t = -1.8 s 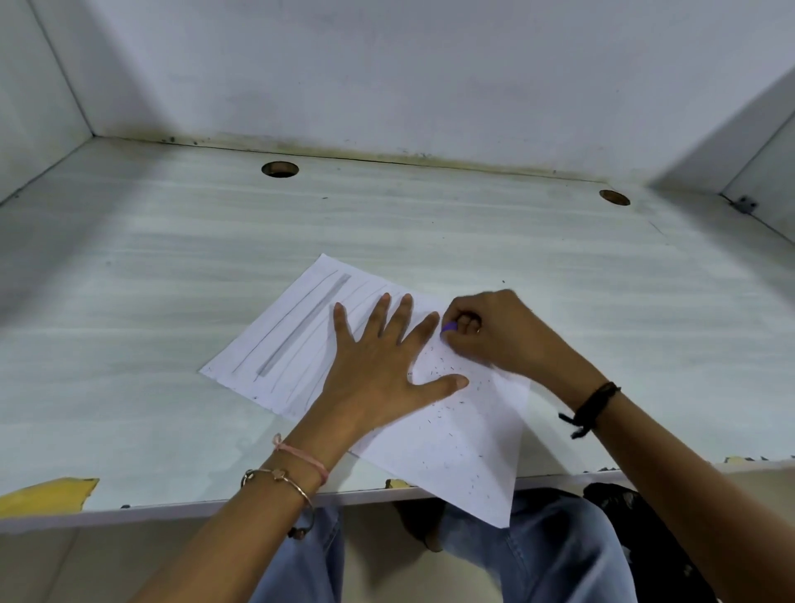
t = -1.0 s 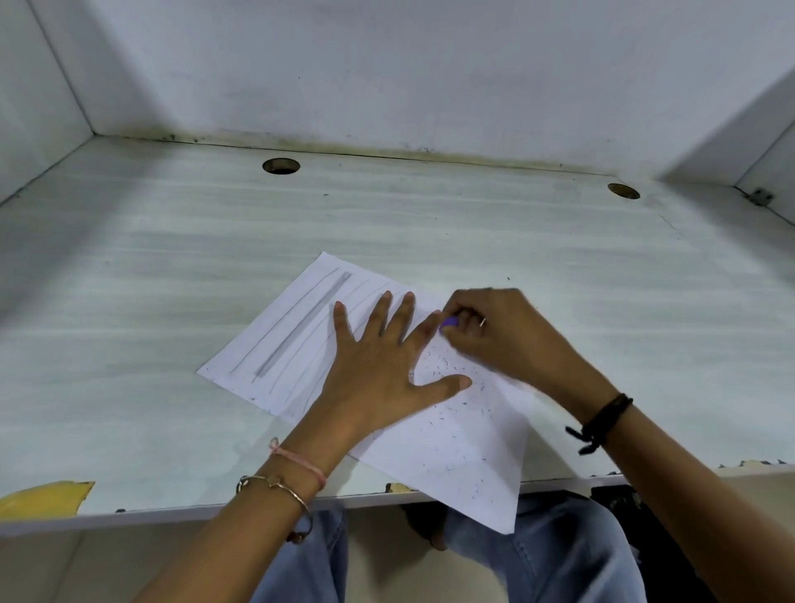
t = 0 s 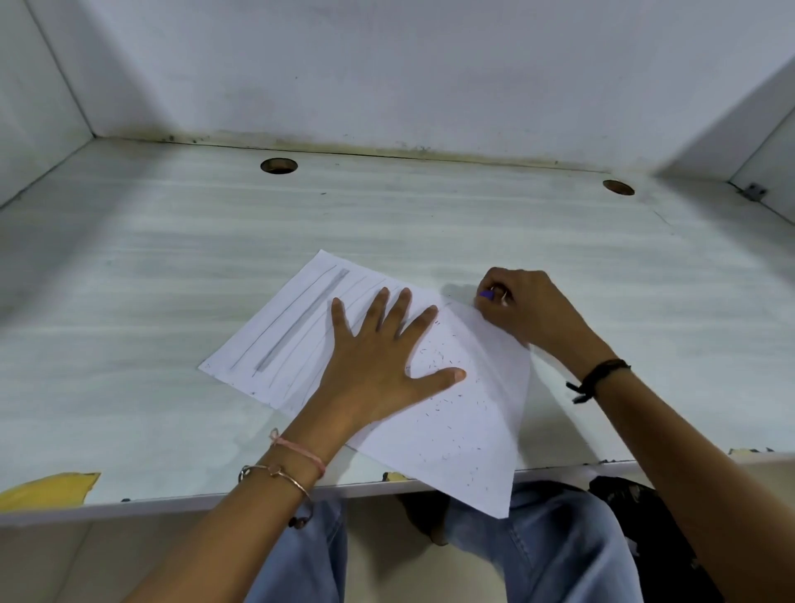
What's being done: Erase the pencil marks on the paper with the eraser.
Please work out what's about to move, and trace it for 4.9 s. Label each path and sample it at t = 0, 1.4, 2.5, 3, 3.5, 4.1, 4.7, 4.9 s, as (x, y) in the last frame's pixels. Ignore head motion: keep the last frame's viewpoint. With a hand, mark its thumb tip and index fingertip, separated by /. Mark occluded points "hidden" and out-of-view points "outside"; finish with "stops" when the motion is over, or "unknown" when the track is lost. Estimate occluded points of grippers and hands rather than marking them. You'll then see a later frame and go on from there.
small purple eraser: (487, 295) (394, 375) (391, 367) (393, 361) (381, 397) (382, 390) (414, 337) (420, 346)
white paper sheet with pencil lines: (396, 367) (407, 349) (400, 347) (400, 347) (400, 347) (400, 347) (400, 347) (401, 353)
left hand: (455, 370)/(432, 300) (373, 365)/(387, 325) (418, 414)/(386, 320) (418, 412)/(387, 319) (419, 417)/(385, 319) (418, 415)/(385, 320) (413, 399)/(385, 318) (374, 356)/(386, 321)
right hand: (485, 303)/(484, 304) (402, 367)/(396, 371) (393, 377)/(384, 375) (395, 362)/(392, 359) (387, 398)/(383, 394) (390, 390)/(386, 386) (418, 341)/(413, 340) (421, 352)/(415, 347)

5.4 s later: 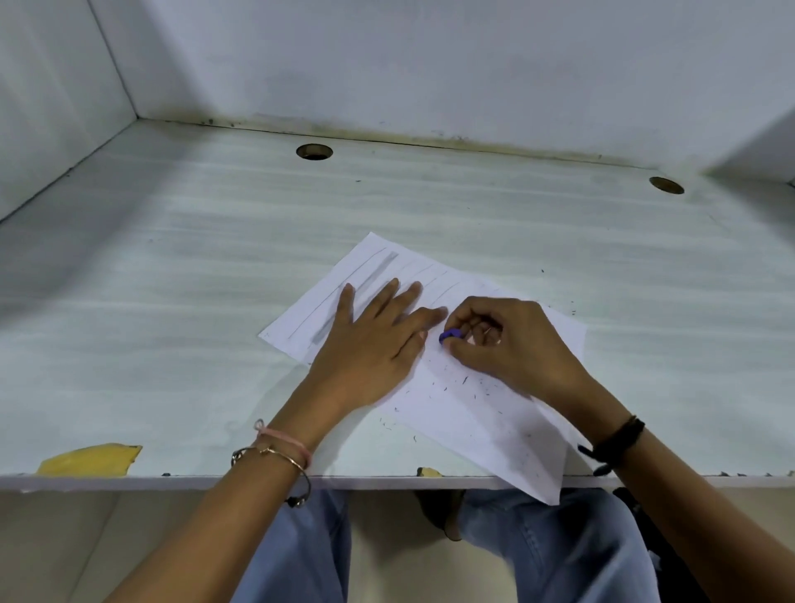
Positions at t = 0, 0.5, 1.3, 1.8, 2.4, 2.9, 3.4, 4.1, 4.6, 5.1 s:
small purple eraser: (451, 334) (462, 320) (447, 336) (434, 366) (476, 327) (476, 319) (467, 330) (480, 309) (457, 345) (481, 308)
left hand: (419, 327)/(444, 301) (417, 324)/(445, 298) (420, 327)/(442, 297) (422, 330)/(443, 298) (441, 310)/(452, 302) (445, 311)/(466, 286) stops
right hand: (446, 348)/(448, 342) (457, 328)/(463, 330) (438, 347)/(442, 344) (435, 376)/(429, 373) (473, 339)/(473, 335) (470, 326)/(470, 325) (465, 340)/(464, 339) (475, 316)/(477, 317) (459, 355)/(459, 355) (479, 312)/(479, 314)

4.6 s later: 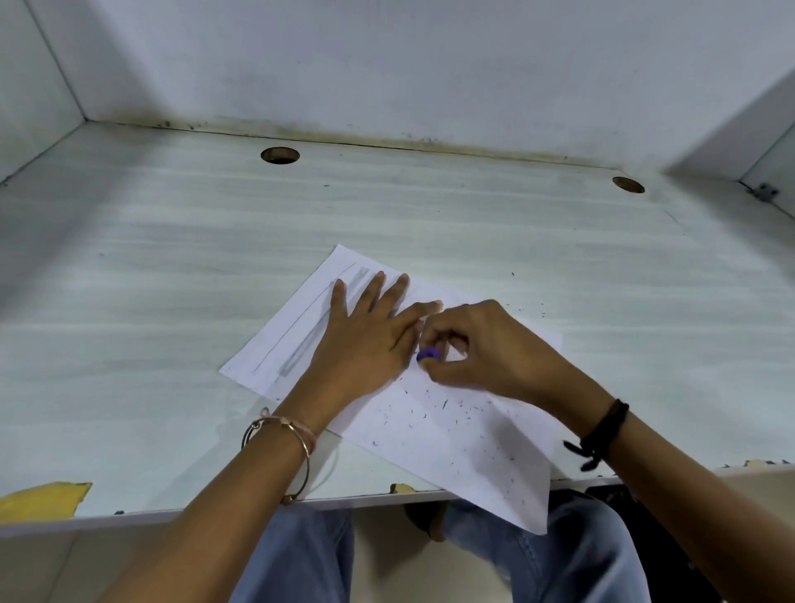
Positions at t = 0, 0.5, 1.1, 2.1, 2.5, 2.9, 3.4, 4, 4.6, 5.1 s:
small purple eraser: (429, 354) (452, 315) (487, 308) (475, 299) (472, 295) (479, 289) (454, 316) (495, 285) (475, 287) (442, 336)
white paper sheet with pencil lines: (410, 370) (410, 370) (413, 374) (411, 372) (411, 372) (411, 372) (411, 372) (411, 372) (416, 371) (421, 350)
left hand: (414, 322)/(435, 292) (415, 317)/(437, 291) (416, 315)/(436, 299) (469, 359)/(452, 289) (471, 359)/(453, 289) (470, 359)/(452, 289) (470, 359)/(453, 291) (469, 359)/(450, 289) (425, 304)/(424, 275) (401, 290)/(424, 281)
right hand: (431, 365)/(431, 365) (450, 320)/(451, 321) (484, 315)/(483, 308) (475, 308)/(469, 308) (467, 309)/(466, 308) (473, 303)/(472, 302) (454, 323)/(451, 323) (484, 292)/(487, 291) (472, 297)/(471, 295) (439, 345)/(436, 340)

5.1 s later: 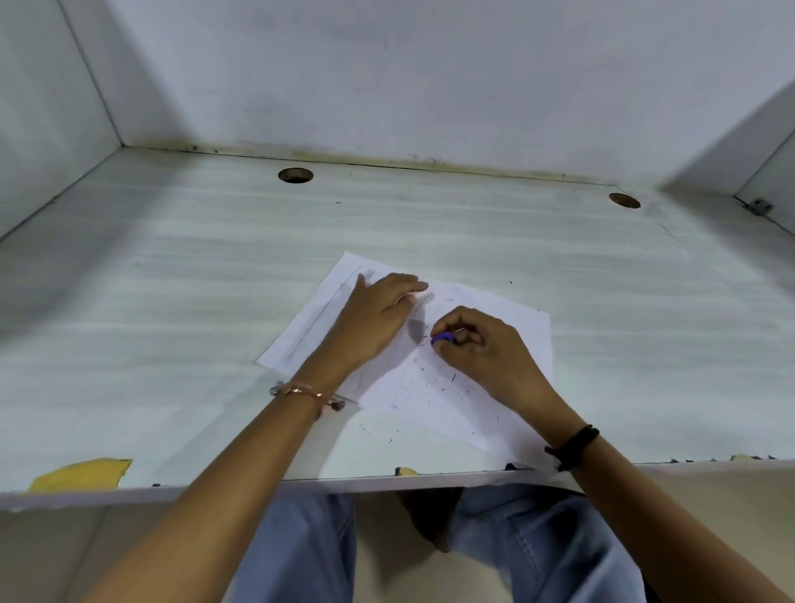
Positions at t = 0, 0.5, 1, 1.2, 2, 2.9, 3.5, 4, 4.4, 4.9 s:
small purple eraser: (442, 337) (413, 363) (408, 365) (398, 392) (393, 398) (398, 368) (415, 339) (404, 380) (433, 341) (433, 334)
left hand: (405, 295)/(427, 288) (424, 400)/(401, 322) (433, 407)/(401, 315) (434, 413)/(402, 316) (435, 415)/(401, 316) (434, 411)/(402, 315) (433, 410)/(402, 315) (434, 410)/(402, 315) (434, 411)/(400, 315) (428, 396)/(401, 315)
right hand: (440, 345)/(437, 340) (413, 366)/(407, 355) (407, 373)/(402, 369) (400, 397)/(393, 393) (399, 396)/(395, 395) (406, 369)/(401, 370) (421, 340)/(415, 341) (412, 384)/(408, 383) (430, 351)/(424, 352) (432, 341)/(428, 340)

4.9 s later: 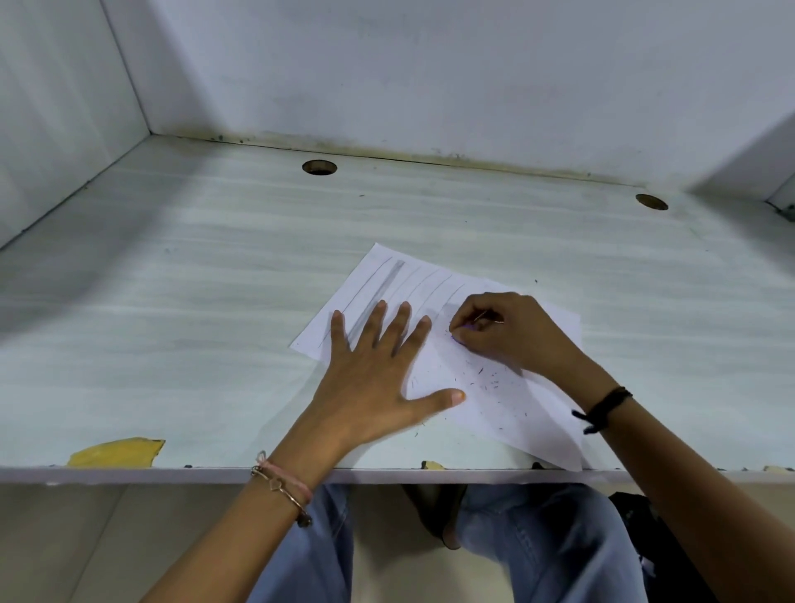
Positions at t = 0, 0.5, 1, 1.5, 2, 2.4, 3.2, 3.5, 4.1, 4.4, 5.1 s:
small purple eraser: (460, 329) (469, 346) (459, 335) (466, 318) (448, 348) (463, 316) (493, 313) (464, 332) (464, 327) (464, 324) (468, 315)
white paper sheet with pencil lines: (452, 344) (455, 362) (453, 364) stops
left hand: (456, 392)/(428, 310) (475, 375)/(442, 320) (473, 380)/(449, 301) (473, 378)/(449, 300) (474, 379)/(448, 301) (473, 378)/(449, 301) (489, 354)/(454, 304) (483, 357)/(463, 296) (484, 355)/(462, 289) stops
right hand: (459, 337)/(455, 336) (468, 351)/(464, 348) (461, 345)/(453, 344) (465, 326)/(461, 326) (450, 352)/(448, 351) (463, 323)/(460, 323) (491, 323)/(485, 313) (463, 340)/(458, 335) (464, 329)/(471, 331) (466, 326)/(473, 330) (467, 318)/(479, 323)

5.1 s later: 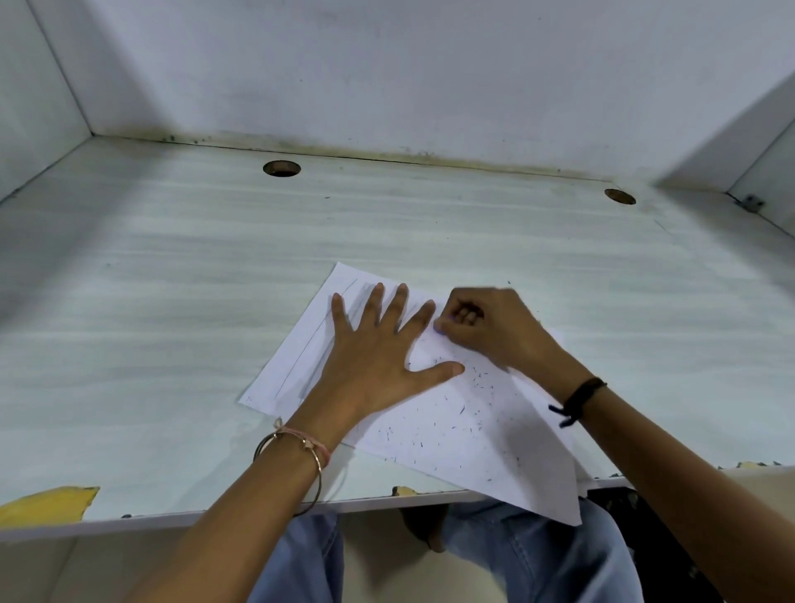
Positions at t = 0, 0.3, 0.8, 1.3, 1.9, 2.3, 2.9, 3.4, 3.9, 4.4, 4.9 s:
small purple eraser: (440, 322) (463, 301) (460, 309) (461, 296) (474, 286) (457, 299) (455, 308) (399, 356) (398, 387) (395, 412) (393, 399)
left hand: (457, 363)/(433, 295) (458, 358)/(431, 294) (463, 353)/(442, 292) (464, 353)/(442, 292) (463, 353)/(440, 292) (459, 349)/(431, 287) (408, 309)/(423, 293) (415, 425)/(385, 328) (424, 429)/(396, 326) (375, 364)/(388, 320) (375, 365)/(388, 320)
right hand: (439, 325)/(450, 330) (465, 296)/(466, 298) (458, 316)/(458, 316) (462, 304)/(461, 309) (469, 292)/(472, 295) (453, 309)/(457, 311) (452, 312)/(451, 312) (402, 357)/(400, 351) (393, 394)/(396, 395) (389, 417)/(395, 417) (391, 407)/(399, 409)

